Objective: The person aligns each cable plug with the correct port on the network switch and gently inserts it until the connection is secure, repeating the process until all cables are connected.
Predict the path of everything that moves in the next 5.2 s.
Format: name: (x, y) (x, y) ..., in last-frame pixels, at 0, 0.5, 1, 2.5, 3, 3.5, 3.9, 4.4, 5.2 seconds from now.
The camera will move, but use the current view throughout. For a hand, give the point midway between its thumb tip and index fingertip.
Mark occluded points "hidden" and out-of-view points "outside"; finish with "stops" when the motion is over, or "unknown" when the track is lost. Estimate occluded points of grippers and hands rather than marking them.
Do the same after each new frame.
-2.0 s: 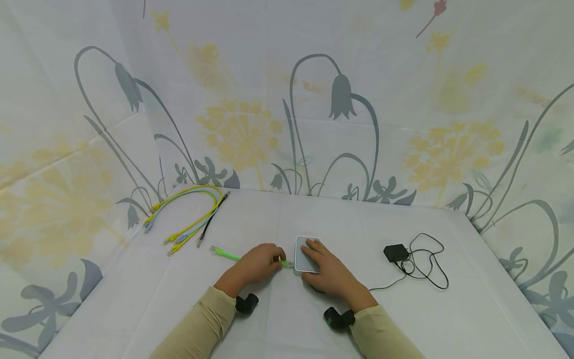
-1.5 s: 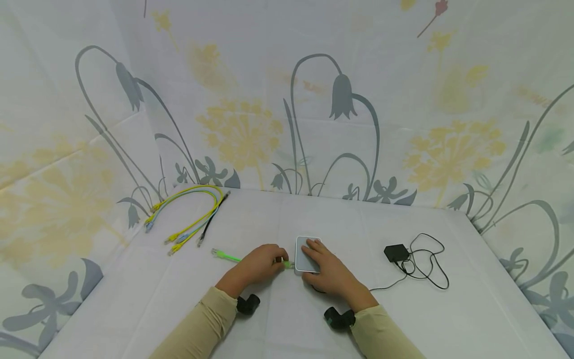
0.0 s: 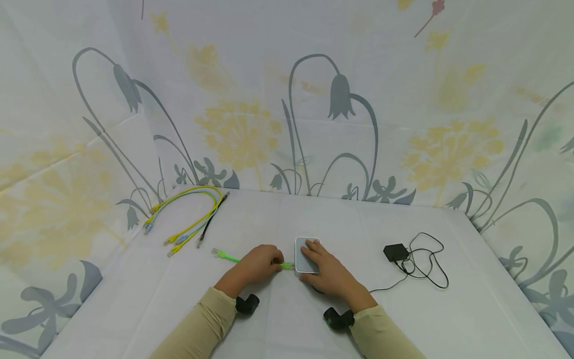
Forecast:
left hand: (285, 265) (286, 266) (286, 266) (290, 266) (287, 265) (279, 259) (270, 253) (255, 243) (230, 234)

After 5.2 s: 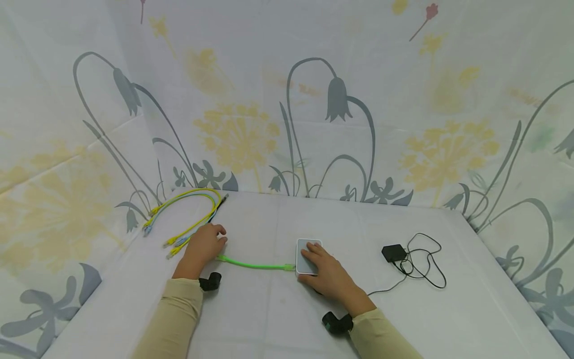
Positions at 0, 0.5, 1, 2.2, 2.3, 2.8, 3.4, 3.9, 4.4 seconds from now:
short black ethernet cable: (210, 220) (210, 220) (210, 221) (221, 221) (222, 222) (226, 226) (228, 231) (233, 238) (238, 242)
left hand: (229, 236) (219, 235) (216, 236) (228, 241) (229, 242) (239, 245) (250, 244) (257, 245) (261, 247)

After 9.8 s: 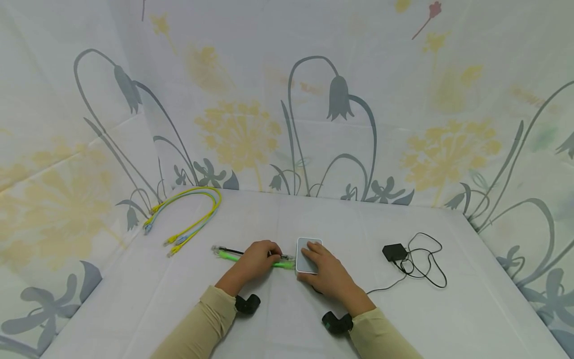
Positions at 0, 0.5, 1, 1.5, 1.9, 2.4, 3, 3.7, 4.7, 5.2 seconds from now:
left hand: (284, 256) (284, 257) (287, 258) (287, 259) (287, 259) (288, 257) (289, 258) (289, 258) (281, 257) (271, 256)

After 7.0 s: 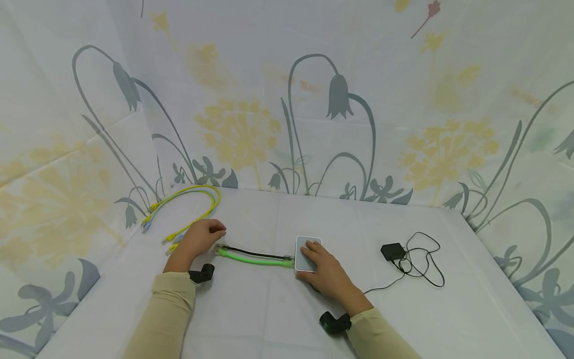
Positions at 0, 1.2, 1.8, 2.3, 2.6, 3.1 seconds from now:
left hand: (229, 230) (195, 224) (182, 230) (189, 237) (191, 241) (192, 242)

